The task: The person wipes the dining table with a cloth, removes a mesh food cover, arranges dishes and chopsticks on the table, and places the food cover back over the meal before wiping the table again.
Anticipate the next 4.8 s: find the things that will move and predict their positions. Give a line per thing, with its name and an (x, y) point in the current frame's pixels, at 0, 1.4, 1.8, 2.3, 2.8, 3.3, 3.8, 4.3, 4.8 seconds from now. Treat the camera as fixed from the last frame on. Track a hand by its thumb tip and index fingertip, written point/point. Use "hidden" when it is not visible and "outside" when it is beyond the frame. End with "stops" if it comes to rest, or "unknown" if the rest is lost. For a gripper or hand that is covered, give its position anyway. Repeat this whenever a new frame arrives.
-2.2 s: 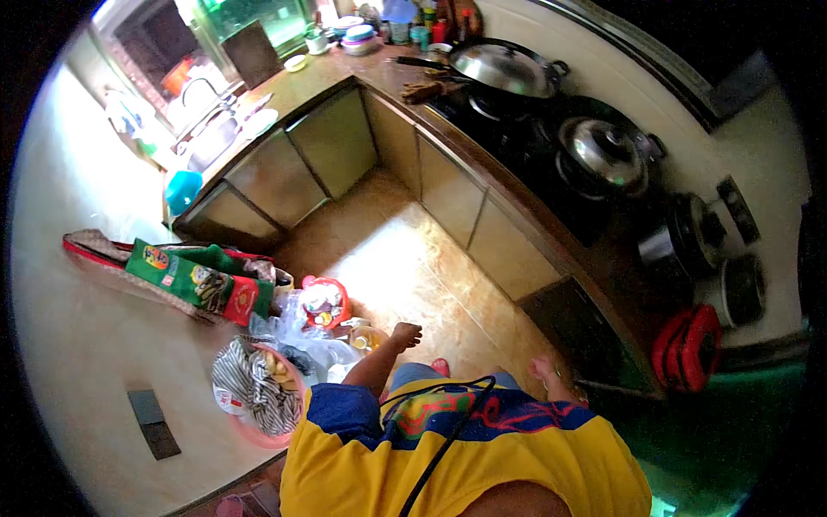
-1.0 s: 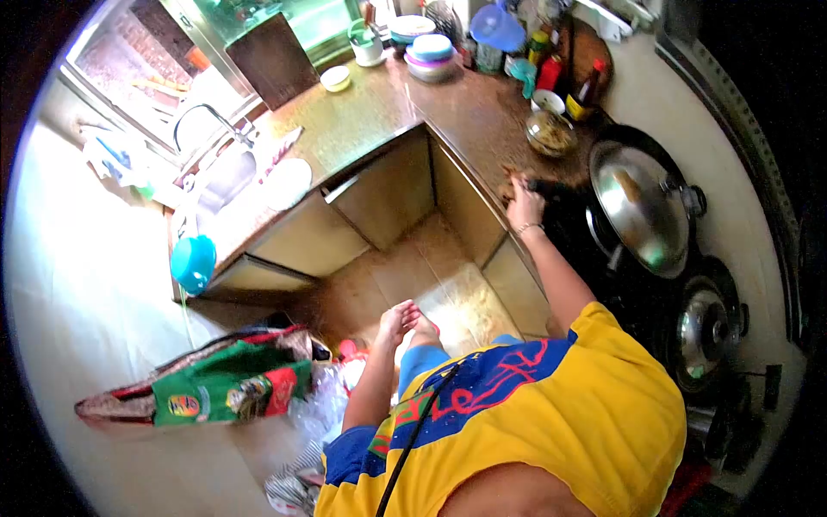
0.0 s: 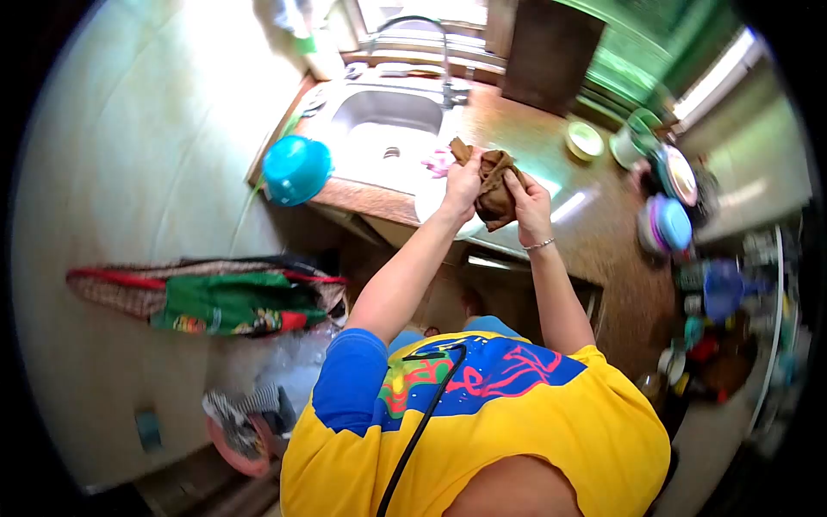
brown cloth: (492, 185) (263, 380) (275, 421) (286, 489) outside outside outside outside outside
left hand: (475, 147)/(491, 153) (255, 340)/(254, 338) (289, 401)/(298, 405) (307, 470)/(300, 457) (323, 516)/(308, 511) outside outside outside outside
right hand: (509, 173)/(499, 171) (302, 279)/(296, 282) (269, 406)/(268, 399) (313, 481)/(316, 479) outside outside outside outside outside

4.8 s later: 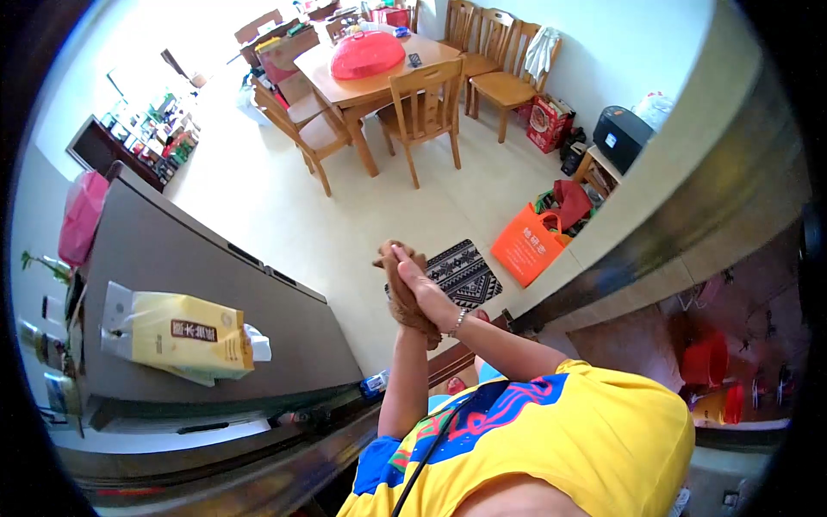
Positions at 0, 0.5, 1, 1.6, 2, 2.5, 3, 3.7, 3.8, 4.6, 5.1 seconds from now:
brown cloth: (404, 295) (385, 165) (386, 131) (342, 85) (342, 83) (336, 83) (328, 78) (330, 79) (332, 79) (395, 64) (398, 63)
left hand: (385, 274)/(386, 256) (373, 157)/(378, 150) (378, 134)/(379, 127) (336, 83)/(338, 82) (334, 91)/(329, 88) (339, 88)/(333, 86) (331, 83)/(326, 81) (333, 84)/(325, 82) (337, 85)/(328, 83) (396, 71)/(393, 66) (398, 69)/(395, 66)
right hand: (402, 265)/(392, 251) (387, 123)/(373, 139) (387, 109)/(375, 118) (352, 72)/(352, 74) (346, 86)/(352, 77) (339, 89)/(338, 83) (329, 85)/(329, 79) (330, 84)/(332, 78) (333, 84)/(336, 79) (394, 71)/(398, 66) (397, 69)/(401, 64)

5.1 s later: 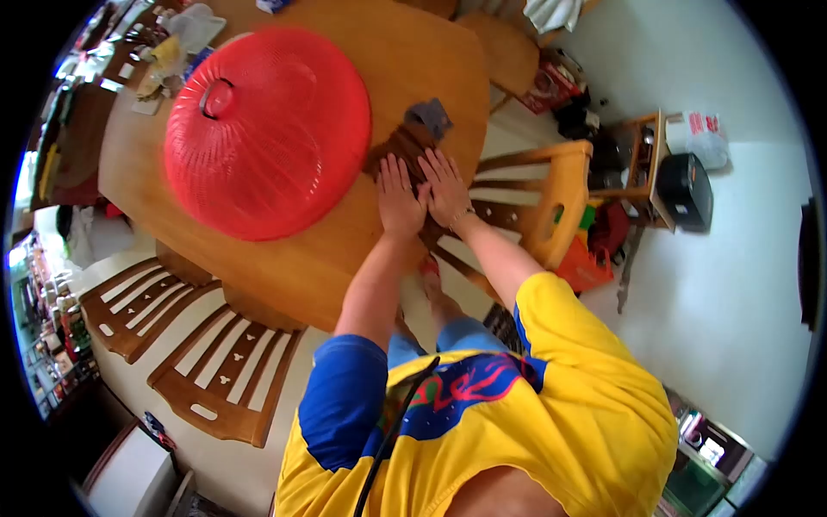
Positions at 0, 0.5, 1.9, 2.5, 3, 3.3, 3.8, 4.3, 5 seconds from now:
brown cloth: (404, 150) (412, 151) (440, 119) (468, 101) (445, 89) (449, 67) (422, 49) (382, 30) (315, 14)
dark gray coaster: (429, 118) (429, 118) (429, 118) (418, 72) (400, 118) stops
left hand: (426, 183)/(399, 159) (431, 172)/(398, 155) (457, 108)/(429, 129) (430, 70)/(408, 82) (408, 114)/(399, 124) (447, 70)/(430, 65) (432, 53)/(408, 48) (396, 31)/(367, 31) (332, 13)/(304, 19)
right hand: (425, 184)/(423, 158) (435, 173)/(432, 148) (464, 107)/(444, 95) (479, 95)/(453, 80) (462, 80)/(435, 71) (450, 68)/(427, 64) (453, 46)/(429, 37) (414, 27)/(388, 18) (343, 7)/(319, 1)

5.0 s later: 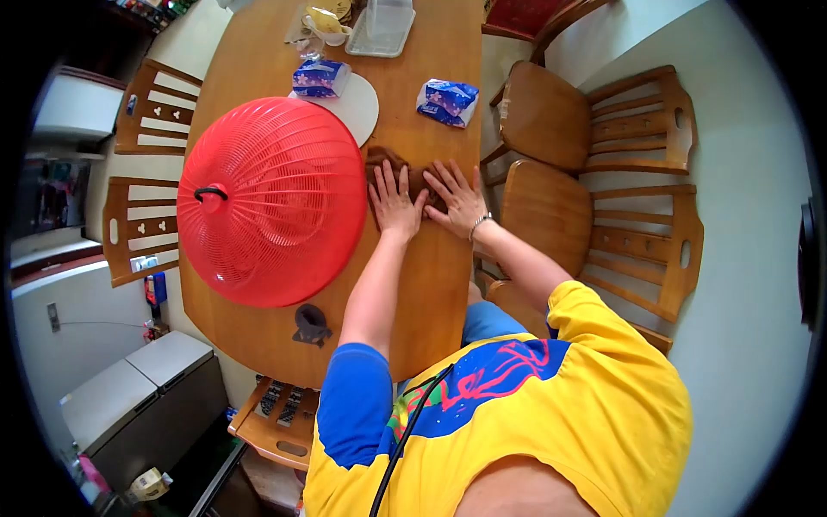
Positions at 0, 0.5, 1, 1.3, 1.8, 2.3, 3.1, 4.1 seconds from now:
brown cloth: (408, 178) (401, 157) (391, 239) (381, 295) (397, 277) (414, 208) (413, 177) (390, 265)
left hand: (426, 193)/(403, 165) (418, 170)/(396, 147) (404, 268)/(387, 246) (392, 332)/(375, 314) (410, 308)/(390, 283) (426, 238)/(406, 206) (419, 217)/(398, 190) (415, 275)/(400, 258)
right hand: (428, 209)/(427, 173) (425, 185)/(424, 154) (413, 275)/(412, 245) (401, 339)/(391, 312) (417, 325)/(404, 296) (433, 248)/(423, 214) (428, 224)/(426, 188) (424, 294)/(414, 269)

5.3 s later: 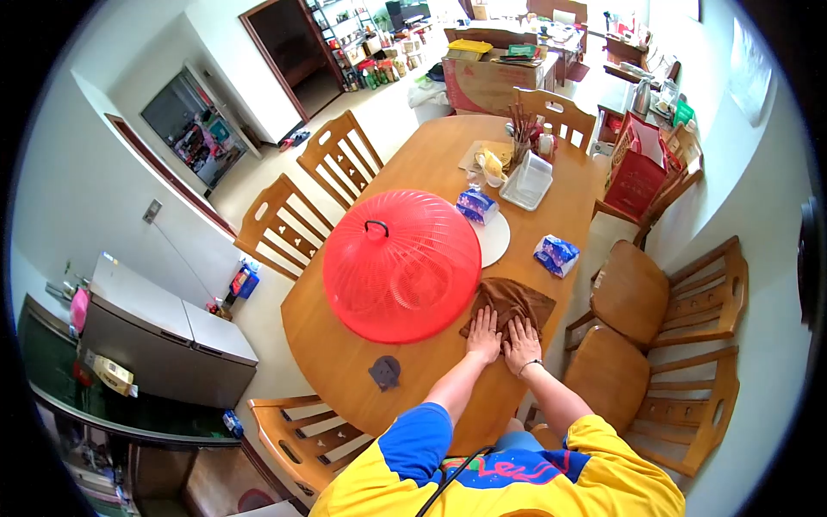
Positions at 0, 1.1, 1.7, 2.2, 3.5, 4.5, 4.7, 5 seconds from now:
brown cloth: (509, 305) (496, 367) (529, 289) (515, 318) (518, 293) (522, 291) (525, 282) (533, 268)
blue tissue pack: (556, 255) (556, 255) (556, 255) (556, 255) (544, 251) (471, 198) stops
left hand: (500, 333)/(493, 310) (481, 345)/(481, 337) (494, 282)/(496, 279) (491, 345)/(491, 332) (522, 300)/(518, 279) (523, 299)/(517, 278) (528, 290)/(520, 271) (536, 278)/(529, 257)
right hand: (506, 343)/(513, 320) (518, 369)/(528, 351) (556, 305)/(560, 300) (525, 369)/(530, 360) (550, 249)/(554, 244) (530, 302)/(538, 285) (533, 292)/(542, 274) (541, 274)/(548, 257)

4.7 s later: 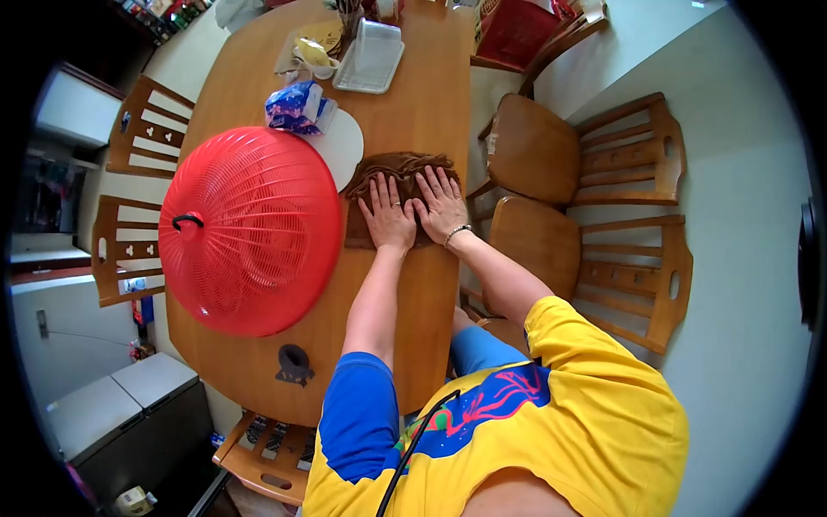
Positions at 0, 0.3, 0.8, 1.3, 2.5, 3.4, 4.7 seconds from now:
brown cloth: (402, 191) (407, 167) (414, 105) (429, 64) (429, 19) (431, 32) (398, 191)
left hand: (409, 200)/(390, 178) (414, 179)/(396, 155) (427, 115)/(411, 96) (441, 76)/(423, 61) (442, 21)/(428, 10) (443, 55)/(430, 41) (409, 231)/(399, 217)
right hand: (417, 200)/(421, 173) (420, 174)/(423, 147) unknown

